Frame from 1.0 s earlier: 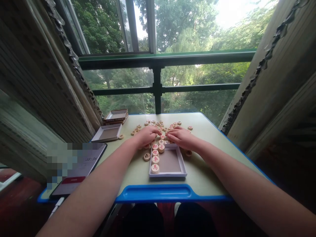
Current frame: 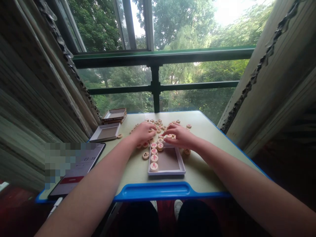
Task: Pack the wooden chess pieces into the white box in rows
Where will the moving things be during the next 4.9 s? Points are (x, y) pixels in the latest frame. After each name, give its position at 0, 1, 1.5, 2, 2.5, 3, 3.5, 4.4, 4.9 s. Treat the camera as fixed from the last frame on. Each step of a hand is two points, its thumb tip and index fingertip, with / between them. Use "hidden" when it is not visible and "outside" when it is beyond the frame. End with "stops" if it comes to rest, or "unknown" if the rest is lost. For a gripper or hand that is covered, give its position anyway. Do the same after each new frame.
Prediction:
left hand: (155, 131)/(157, 131) (148, 129)/(156, 127) (149, 131)/(155, 132) (152, 130)/(154, 131) (150, 129)/(152, 131) (147, 128)/(153, 129) (146, 128)/(151, 129) (162, 128)/(162, 128) (158, 129)/(159, 130)
right hand: (164, 140)/(162, 137) (160, 148)/(161, 145) (166, 138)/(165, 138) (161, 148)/(159, 144) (162, 141)/(159, 137) (162, 147)/(159, 145) (164, 147)/(160, 144) (172, 131)/(170, 132) (172, 130)/(170, 131)

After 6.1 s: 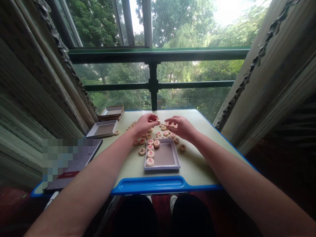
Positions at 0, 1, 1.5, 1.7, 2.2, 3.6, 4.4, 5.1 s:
round wooden chess piece with red character: hidden (165, 136) (161, 154) (160, 154) (157, 151) stops
left hand: (160, 123)/(158, 119) (160, 121)/(160, 119) (157, 120)/(156, 121) (157, 120)/(156, 121) (151, 118)/(152, 118) (151, 120)/(153, 119) (141, 130)/(143, 131) (144, 139)/(144, 135)
right hand: (167, 126)/(164, 123) (165, 138)/(164, 134) (164, 155)/(166, 153) (162, 156)/(164, 153) (160, 152)/(162, 151) (156, 145)/(156, 144) (159, 137)/(158, 135) (159, 133)/(158, 133)

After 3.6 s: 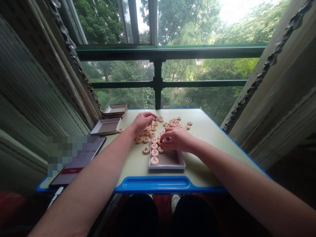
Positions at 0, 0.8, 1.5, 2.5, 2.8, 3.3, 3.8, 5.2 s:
round wooden chess piece with red character: hidden hidden (144, 134) (161, 142) (161, 152) (161, 149) stops
left hand: (156, 118)/(157, 118) (145, 128)/(147, 130) (148, 137)/(148, 134) (161, 147)/(161, 140) (155, 135)/(154, 135) (153, 133)/(151, 136) (151, 134)/(149, 138) (142, 142)/(150, 137)
right hand: (161, 144)/(161, 143) (164, 136)/(162, 134) (165, 131)/(163, 132) (162, 146)/(162, 143) (161, 152)/(162, 148) (161, 152)/(162, 149) (163, 149)/(162, 149) (166, 140)/(167, 143)

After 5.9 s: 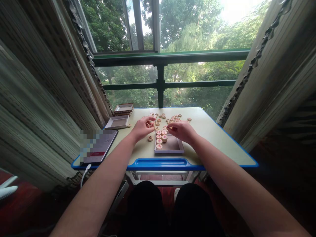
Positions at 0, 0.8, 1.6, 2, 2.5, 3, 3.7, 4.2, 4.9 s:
round wooden chess piece with red character: (154, 124) (161, 128) (164, 130) (168, 146) (167, 145) stops
left hand: (154, 128)/(156, 120) (163, 131)/(162, 126) (164, 134)/(164, 128) (160, 128)/(157, 128) (156, 126)/(154, 127) (156, 126)/(154, 130) (158, 126)/(157, 127) (160, 123)/(166, 124) (163, 124)/(163, 125)
right hand: (168, 128)/(167, 129) (165, 129)/(164, 129) (165, 132)/(164, 130) (171, 147)/(170, 145) (169, 146)/(171, 145) (168, 145)/(170, 145) (169, 130)/(173, 134) (174, 123)/(173, 125) (173, 124)/(174, 125)

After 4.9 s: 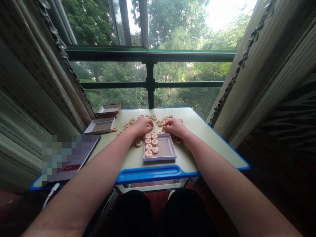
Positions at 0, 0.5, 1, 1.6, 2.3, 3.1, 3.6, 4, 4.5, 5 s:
round wooden chess piece: (164, 128) (164, 125) (163, 122) (160, 122) (170, 129) hidden hidden hidden hidden hidden
left hand: (153, 127)/(153, 127) (153, 126)/(153, 124) (154, 124)/(155, 122) (159, 124)/(159, 123) (154, 127)/(153, 126) (152, 125)/(153, 127) (153, 126)/(152, 129) (149, 123)/(151, 117) (141, 125)/(147, 118) (139, 124)/(144, 117)
right hand: (164, 126)/(165, 127) (163, 124)/(163, 124) (162, 122)/(162, 120) (162, 122)/(162, 120) (171, 129)/(170, 129) (171, 122)/(169, 122) (170, 124)/(169, 122) (166, 121)/(163, 121) (161, 124)/(160, 125) (158, 125)/(157, 122)

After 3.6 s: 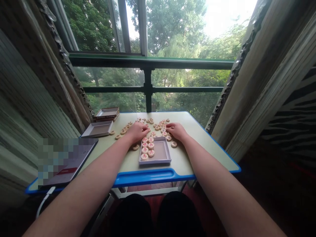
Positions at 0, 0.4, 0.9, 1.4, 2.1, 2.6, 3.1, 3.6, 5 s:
round wooden chess piece with red character: hidden hidden hidden (140, 125) (153, 124) (156, 139) (156, 148) (153, 151) (152, 153)
left hand: (149, 130)/(148, 133) (146, 127)/(148, 121) (138, 128)/(144, 122) (136, 128)/(142, 121) (154, 123)/(154, 126) (147, 120)/(149, 122) (146, 143)/(149, 143) (147, 146)/(149, 147) (143, 146)/(146, 148)
right hand: (166, 128)/(165, 126) (162, 125)/(160, 125) (158, 128)/(157, 129) (155, 129)/(154, 126) (154, 127)/(152, 124) (156, 141)/(158, 139) (154, 153)/(155, 150) (150, 153)/(153, 149) (155, 151)/(154, 150)

